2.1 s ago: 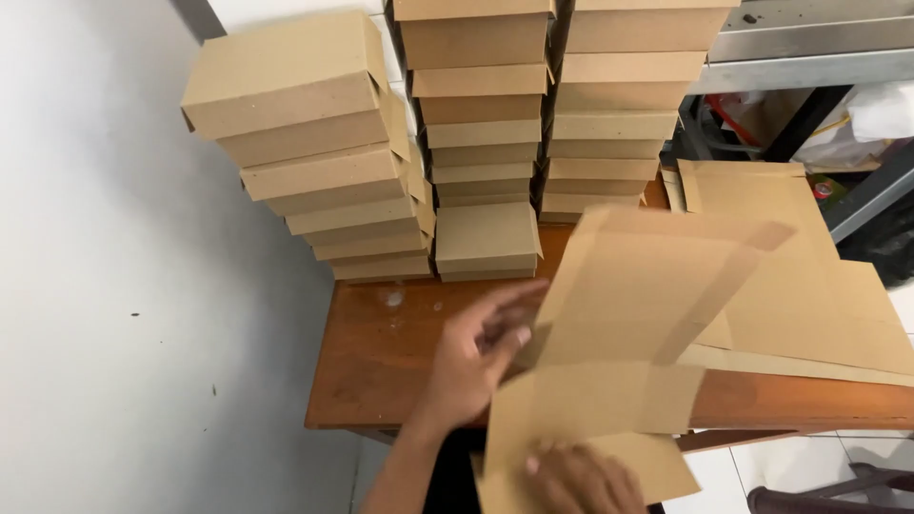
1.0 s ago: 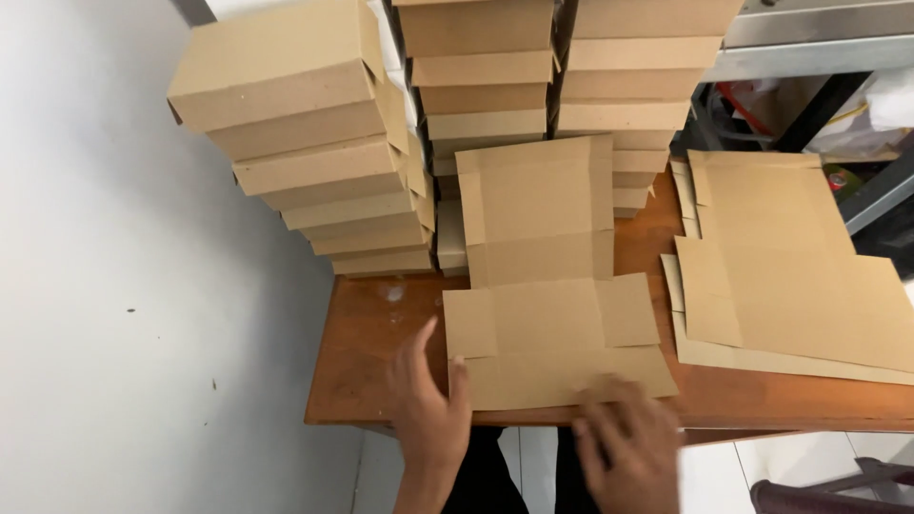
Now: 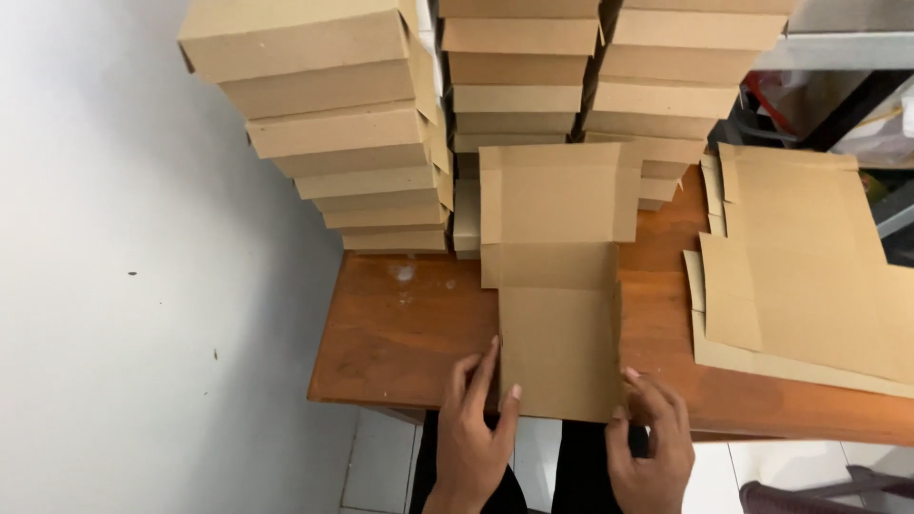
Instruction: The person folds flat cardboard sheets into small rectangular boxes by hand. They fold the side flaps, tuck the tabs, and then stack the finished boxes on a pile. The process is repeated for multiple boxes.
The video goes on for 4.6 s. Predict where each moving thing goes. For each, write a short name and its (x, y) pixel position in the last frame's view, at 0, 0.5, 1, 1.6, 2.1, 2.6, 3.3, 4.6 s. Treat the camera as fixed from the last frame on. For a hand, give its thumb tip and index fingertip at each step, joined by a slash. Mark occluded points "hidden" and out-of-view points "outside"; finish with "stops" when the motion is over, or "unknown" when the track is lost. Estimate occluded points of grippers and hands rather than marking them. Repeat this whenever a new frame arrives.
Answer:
flat brown cardboard box blank: (557, 288) (550, 295) (554, 301) (550, 313) (553, 295) (552, 297) (554, 297) (551, 372)
left hand: (512, 388)/(492, 340) (498, 361)/(452, 315) (498, 412)/(471, 379) (511, 430)/(510, 390) (502, 352)/(486, 303) (538, 403)/(543, 357) (532, 379)/(530, 341) (518, 418)/(518, 382)
right hand: (625, 408)/(633, 373) (646, 402)/(672, 364) (653, 408)/(682, 398) (595, 450)/(603, 391) (607, 363)/(634, 319) (566, 412)/(558, 364) (563, 382)/(576, 331) (594, 433)/(601, 413)

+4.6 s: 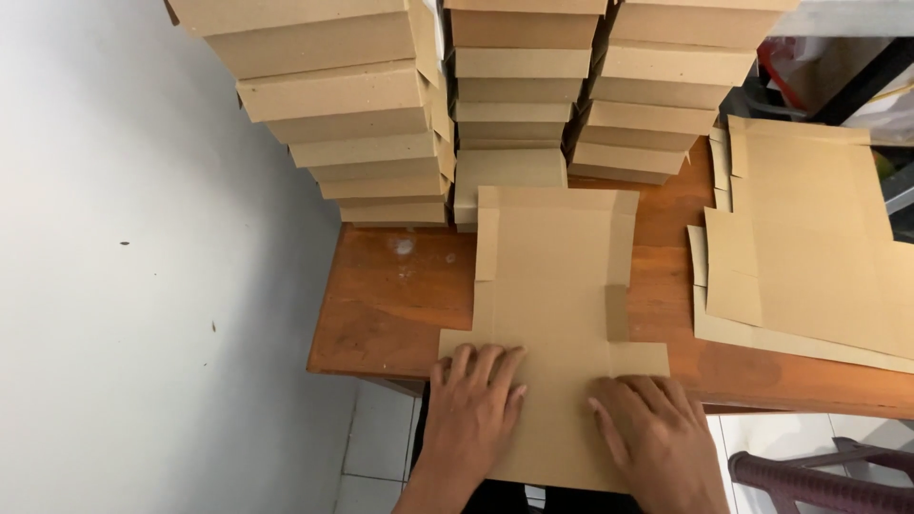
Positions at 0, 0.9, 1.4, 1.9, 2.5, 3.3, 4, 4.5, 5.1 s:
flat brown cardboard box blank: (553, 343) (566, 346) (559, 361) (560, 380) (565, 391) (563, 385) (562, 384) (554, 382) (566, 382)
left hand: (518, 387)/(519, 352) (520, 371)/(527, 336) (498, 383)/(496, 339) (499, 357)/(497, 331) (522, 370)/(509, 339) (499, 369)/(494, 348) (526, 365)/(494, 335) (523, 360)/(524, 330) (523, 323)/(527, 291)
right hand: (594, 402)/(602, 383) (589, 378)/(595, 330) (619, 369)/(616, 339) (624, 372)/(617, 342) (618, 386)/(628, 340) (625, 379)/(628, 361) (618, 354)/(627, 313) (596, 342)/(586, 319) (631, 296)/(630, 256)

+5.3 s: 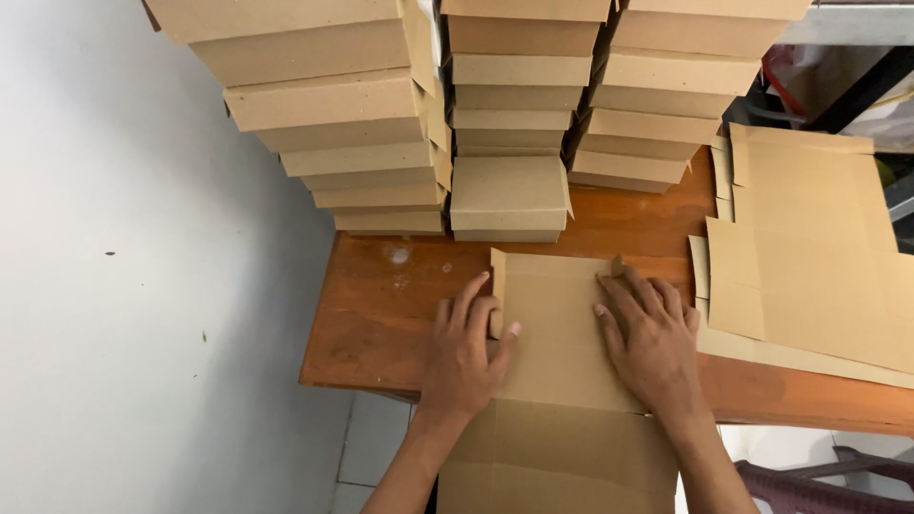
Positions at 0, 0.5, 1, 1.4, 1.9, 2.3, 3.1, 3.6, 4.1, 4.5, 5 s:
left hand: (506, 326)/(499, 310) (518, 303)/(497, 259) (517, 309)/(498, 278) (519, 311)/(523, 257) (522, 311)/(518, 300) (536, 318)/(535, 301) (548, 343)/(537, 313) (535, 341)/(545, 306) (518, 341)/(483, 291) (516, 345)/(529, 312) (516, 352)/(536, 318)
right hand: (600, 307)/(601, 279) (600, 310)/(613, 250) (619, 293)/(605, 265) (632, 297)/(607, 298) (583, 311)/(584, 300) (561, 327)/(577, 304) (569, 349)/(595, 316) (580, 336)/(572, 315) (559, 317)/(612, 283) (564, 337)/(571, 300) (555, 354)/(557, 318)

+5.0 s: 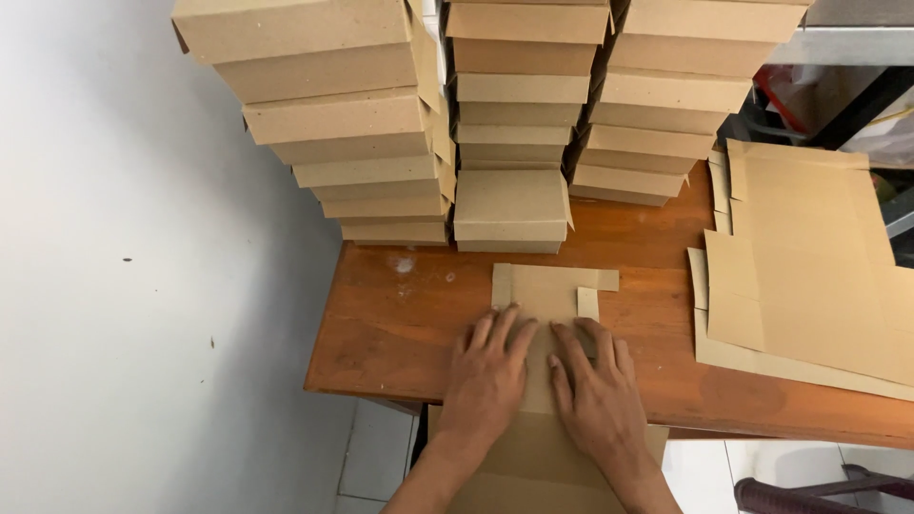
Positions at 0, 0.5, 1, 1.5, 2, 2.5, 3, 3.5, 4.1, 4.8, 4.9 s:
flat brown cardboard box blank: (543, 407) (546, 404) (551, 397) (565, 405) (561, 405) (566, 404) (587, 414) (635, 418) (567, 303) (555, 313) (556, 313)
left hand: (517, 356)/(536, 323) (494, 350)/(478, 313) (495, 382)/(468, 348) (531, 394)/(523, 360) (521, 403)/(511, 369) (478, 414)/(460, 400) (492, 472)/(505, 450) (509, 501)/(543, 478) (468, 351)/(466, 320) (541, 390)/(525, 346) (545, 395)/(534, 353)
right hand: (555, 358)/(556, 324) (588, 350)/(610, 321) (581, 361)/(645, 322) (593, 390)/(605, 357) (577, 417)/(589, 389) (609, 422)/(623, 382) (640, 421)/(659, 390) (720, 419)/(750, 382) (656, 325)/(676, 277) (582, 390)/(587, 355) (568, 392)/(575, 363)

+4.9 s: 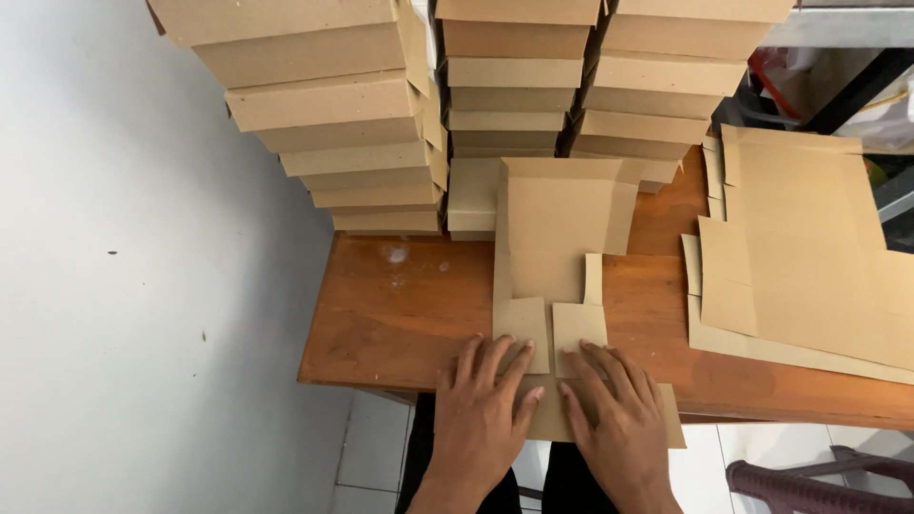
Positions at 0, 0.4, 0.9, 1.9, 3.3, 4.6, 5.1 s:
left hand: (539, 389)/(529, 347) (514, 374)/(505, 337) (446, 413)/(419, 383) (524, 425)/(540, 401) (477, 412)/(479, 398) (478, 395)/(514, 365) (483, 399)/(554, 363)
right hand: (563, 385)/(569, 356) (615, 377)/(613, 345) (663, 414)/(700, 383) (597, 427)/(579, 405) (626, 426)/(633, 413) (628, 369)/(638, 328) (565, 376)/(560, 341)

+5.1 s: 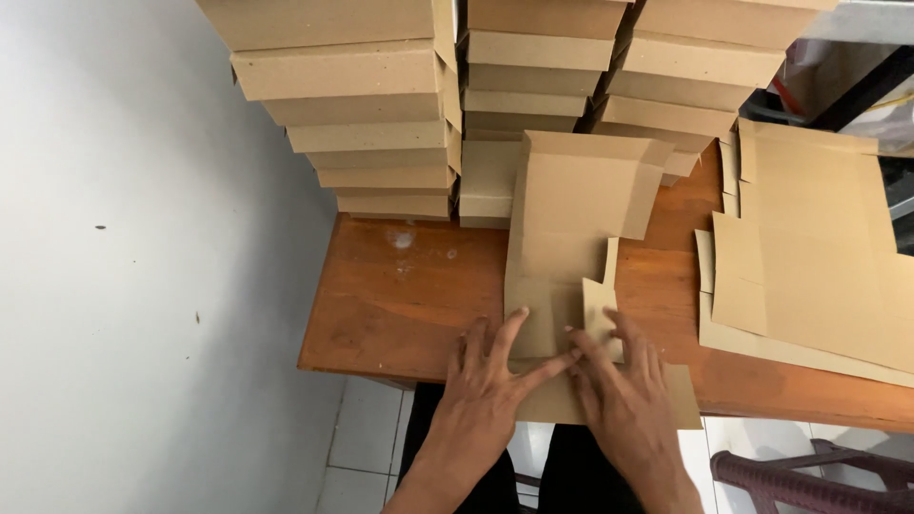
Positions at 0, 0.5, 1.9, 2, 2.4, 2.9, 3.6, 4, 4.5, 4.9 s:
flat brown cardboard box blank: (566, 286) (566, 323) (554, 366) (553, 367) (556, 378) (552, 388) (545, 379) (551, 384) (548, 375) (554, 385)
left hand: (490, 387)/(566, 353) (474, 374)/(475, 356) (493, 383)/(511, 346) (490, 385)/(517, 351) (486, 383)/(492, 357) (499, 344)/(477, 312) (496, 335)/(509, 305) (495, 299)/(482, 300) (504, 274)/(490, 237) (492, 264)/(504, 263)
right hand: (575, 366)/(572, 331) (655, 386)/(656, 365) (586, 396)/(590, 355) (585, 395)/(583, 354) (621, 409)/(625, 370) (607, 356)/(617, 357) (616, 352)/(590, 316) (613, 320)/(620, 318) (596, 272)/(608, 239) (618, 272)/(602, 268)

